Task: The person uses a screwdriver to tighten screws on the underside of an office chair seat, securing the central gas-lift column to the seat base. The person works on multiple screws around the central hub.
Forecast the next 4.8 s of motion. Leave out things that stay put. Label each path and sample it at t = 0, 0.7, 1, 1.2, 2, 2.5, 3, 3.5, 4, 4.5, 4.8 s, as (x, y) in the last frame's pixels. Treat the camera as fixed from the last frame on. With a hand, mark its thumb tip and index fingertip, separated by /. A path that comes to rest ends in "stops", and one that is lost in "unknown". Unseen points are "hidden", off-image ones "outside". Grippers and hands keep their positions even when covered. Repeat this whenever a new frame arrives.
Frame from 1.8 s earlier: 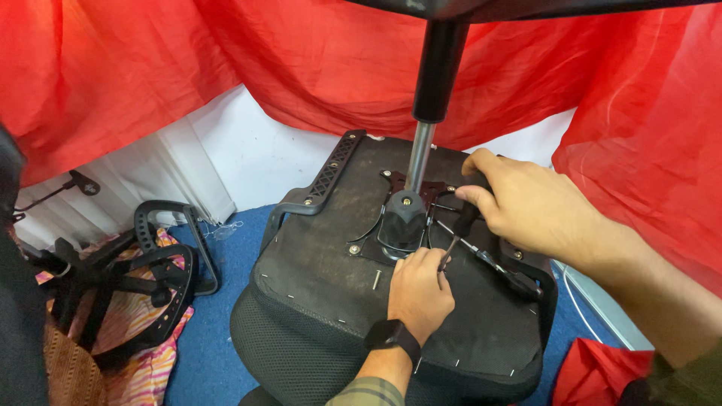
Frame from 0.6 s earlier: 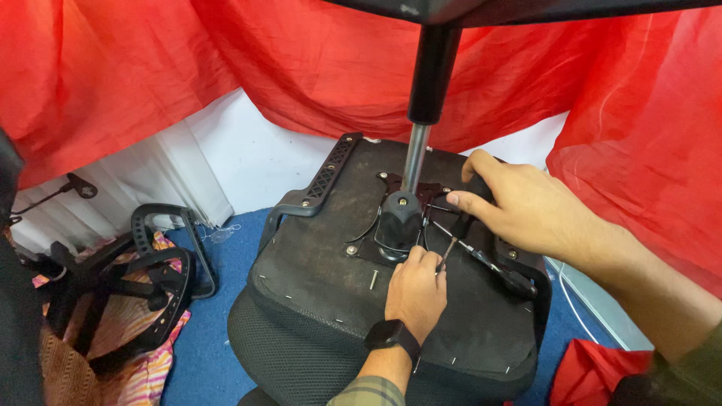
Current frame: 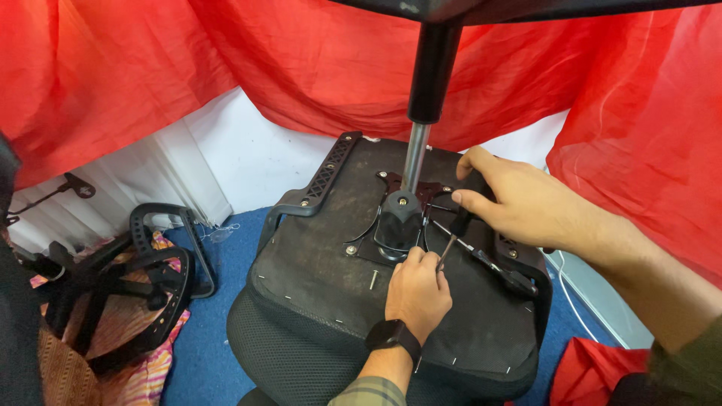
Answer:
right hand: (459, 197)/(471, 177) (447, 187)/(453, 161) (464, 186)/(481, 185) (463, 193)/(476, 178) (468, 191)/(476, 178) (470, 184)/(486, 178) (456, 182)/(471, 168) (453, 181)/(462, 164) (451, 183)/(455, 157) (455, 197)/(469, 175) (462, 196)/(461, 180)

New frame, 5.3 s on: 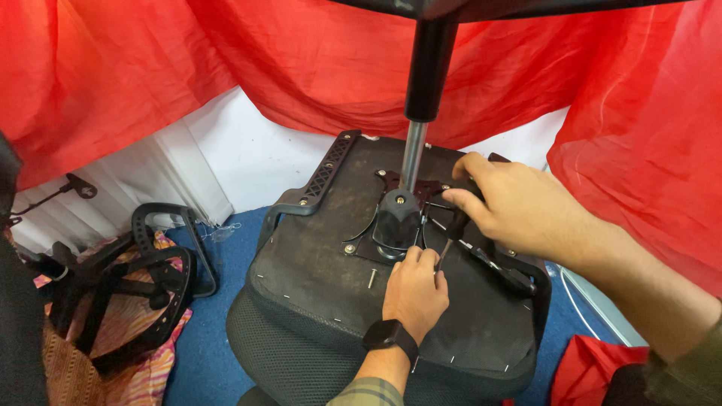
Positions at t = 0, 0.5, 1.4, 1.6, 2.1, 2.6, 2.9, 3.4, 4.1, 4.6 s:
left hand: (440, 274)/(437, 262) (445, 272)/(437, 257) (462, 252)/(447, 246) (465, 248)/(448, 238) (452, 249)/(453, 231) (458, 253)/(449, 238) (449, 250)/(447, 246) (446, 248)/(448, 251) (433, 273)/(433, 273) (431, 273)/(433, 272)
right hand: (450, 192)/(465, 179) (454, 203)/(477, 186) (452, 212)/(468, 182) (453, 193)/(454, 175) (452, 217)/(447, 175) (455, 199)/(473, 183) (460, 206)/(447, 179) (449, 215)/(440, 171) (457, 202)/(478, 190) (444, 207)/(467, 189)

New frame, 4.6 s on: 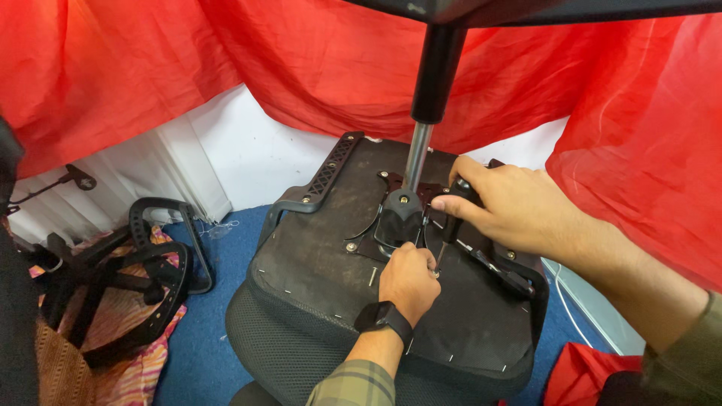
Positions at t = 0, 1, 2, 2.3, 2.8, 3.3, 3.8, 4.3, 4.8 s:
left hand: (431, 272)/(432, 271) (427, 270)/(431, 265) (425, 274)/(433, 263) (427, 273)/(433, 263) (426, 274)/(432, 267) (424, 271)/(433, 261) (433, 258)/(444, 249) (443, 259)/(449, 255) (435, 264)/(442, 262)
right hand: (447, 205)/(469, 189) (459, 214)/(456, 200) (452, 204)/(449, 178) (451, 200)/(449, 180) (447, 205)/(437, 189) (447, 205)/(453, 181) (446, 211)/(456, 199) (454, 204)/(474, 188) (453, 214)/(456, 196)

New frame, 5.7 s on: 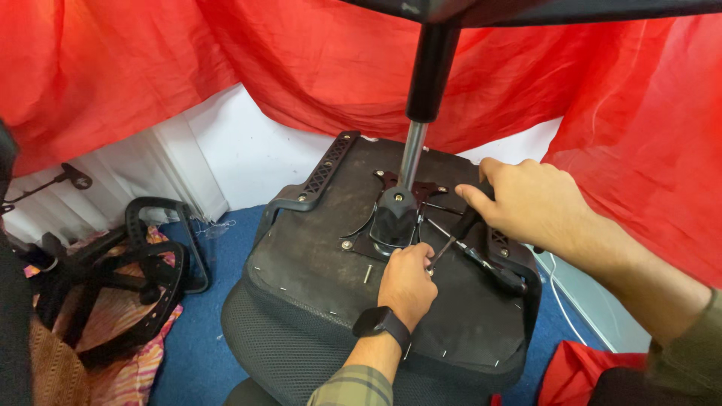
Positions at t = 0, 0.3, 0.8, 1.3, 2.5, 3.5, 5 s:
black-handled screwdriver: (460, 228) (456, 226) (465, 223) (454, 223) (452, 225) (454, 226) (346, 203)
left hand: (423, 274)/(431, 255) (424, 274)/(431, 256) (422, 275)/(428, 256) (426, 275)/(430, 255) (425, 278)/(429, 252) (425, 270)/(431, 251) (345, 243)/(343, 239)
right hand: (463, 191)/(493, 188) (466, 212)/(463, 189) (456, 211)/(460, 190) (458, 205)/(463, 186) (459, 204)/(482, 189) (455, 220)/(458, 191) (361, 200)/(342, 180)

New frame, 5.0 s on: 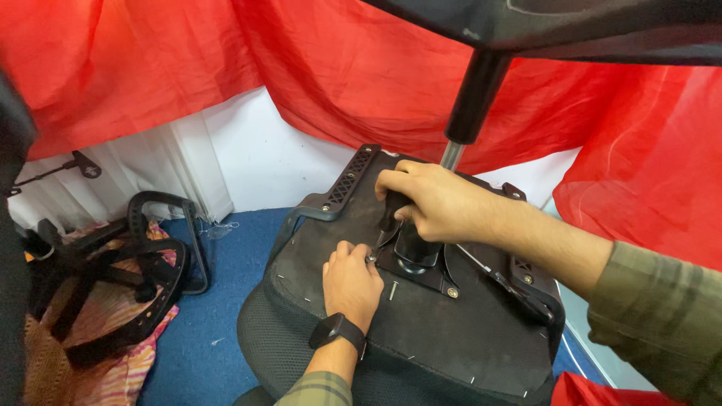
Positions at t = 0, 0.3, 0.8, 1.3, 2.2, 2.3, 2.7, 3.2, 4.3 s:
black-handled screwdriver: (387, 221) (384, 216) (389, 215) (386, 213) (388, 210) (390, 212) (397, 212) (393, 212) (399, 209)
left hand: (371, 260)/(369, 255) (371, 262)/(369, 256) (372, 264)/(368, 255) (373, 265)/(369, 257) (374, 264)/(371, 256) (375, 265)/(372, 257) (375, 262)/(372, 256) (375, 264)/(371, 257) (406, 221)/(391, 205)
right hand: (402, 220)/(386, 198) (399, 211)/(379, 195) (390, 202)/(388, 174) (383, 184)/(384, 173) (376, 181)/(378, 161) (385, 187)/(395, 170) (396, 177)/(401, 159) (389, 187)/(402, 172) (397, 184)/(422, 172)

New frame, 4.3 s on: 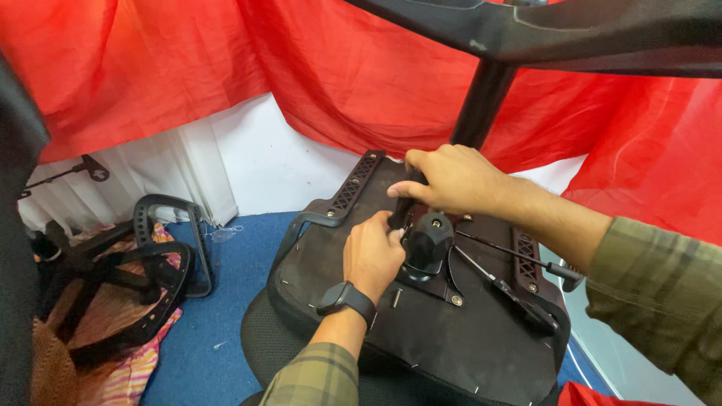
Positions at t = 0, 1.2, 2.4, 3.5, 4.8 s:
left hand: (406, 227)/(391, 211) (408, 219)/(400, 197) (403, 219)/(394, 195) (408, 228)/(409, 211) (405, 233)/(414, 216)
right hand: (396, 191)/(422, 179) (398, 207)/(407, 184) (402, 201)/(400, 174) (406, 216)/(414, 199) (391, 212)/(426, 202)

